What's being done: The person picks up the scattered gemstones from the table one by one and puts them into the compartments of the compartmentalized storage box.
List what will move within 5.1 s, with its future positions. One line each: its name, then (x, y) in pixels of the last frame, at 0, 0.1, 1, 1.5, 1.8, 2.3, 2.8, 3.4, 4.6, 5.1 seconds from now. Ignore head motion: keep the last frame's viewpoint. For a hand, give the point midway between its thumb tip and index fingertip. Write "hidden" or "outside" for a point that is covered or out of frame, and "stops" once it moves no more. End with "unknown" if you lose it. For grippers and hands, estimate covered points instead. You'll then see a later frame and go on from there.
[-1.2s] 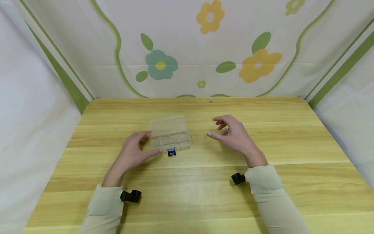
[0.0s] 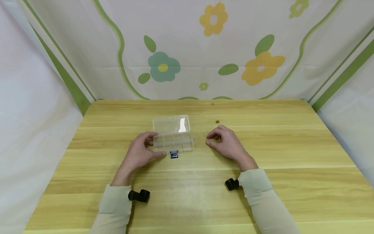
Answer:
small amber gemstone: (207, 140) (207, 140) (194, 139) (190, 141) stops
small pale gemstone: (204, 136) (204, 136) (204, 136) (204, 136) (204, 136) (204, 136) (204, 136) (203, 136) (200, 134) (192, 133)
right hand: (207, 141) (207, 141) (194, 140) (190, 144) (190, 144) (193, 141) (205, 135) (204, 136) (200, 135) (193, 133)

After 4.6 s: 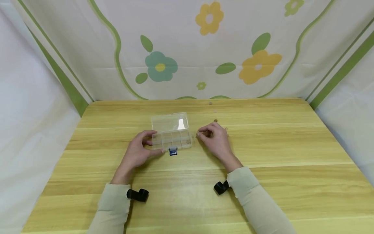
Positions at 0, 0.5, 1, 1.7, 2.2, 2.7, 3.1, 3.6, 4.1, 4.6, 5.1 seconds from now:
small pale gemstone: (198, 133) (190, 132) (189, 133) (188, 136) stops
right hand: (198, 134) (190, 133) (189, 132) (191, 132) (207, 126) (223, 123) (227, 125) (228, 129) (228, 129) (228, 128) (223, 127)

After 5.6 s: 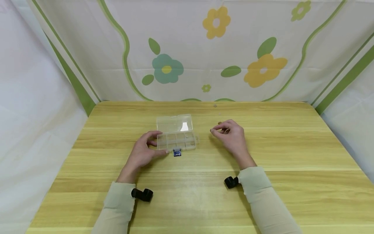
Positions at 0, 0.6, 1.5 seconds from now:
small clear gemstone: (211, 130) (191, 138) (183, 144)
right hand: (213, 131) (192, 140) (183, 145)

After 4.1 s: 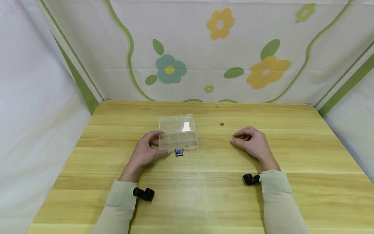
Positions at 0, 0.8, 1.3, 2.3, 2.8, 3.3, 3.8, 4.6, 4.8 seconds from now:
small yellowish gemstone: (233, 138) (232, 139) (233, 139) (221, 133) (209, 132) (196, 132) (185, 135) stops
right hand: (234, 139) (234, 140) (234, 139) (223, 133) (211, 133) (196, 133) (185, 136) stops

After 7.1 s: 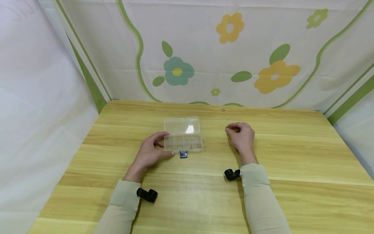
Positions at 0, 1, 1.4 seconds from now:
small brown gemstone: (227, 127) (225, 127) (218, 127)
right hand: (228, 127) (227, 127) (220, 127)

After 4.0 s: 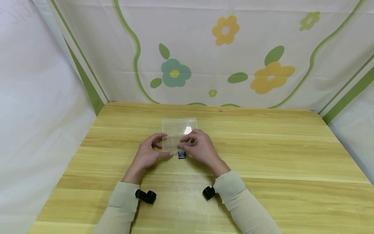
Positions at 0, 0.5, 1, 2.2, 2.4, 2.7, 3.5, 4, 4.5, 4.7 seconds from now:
right hand: (180, 145) (184, 141) (194, 136) (226, 118) (226, 117) (226, 118) stops

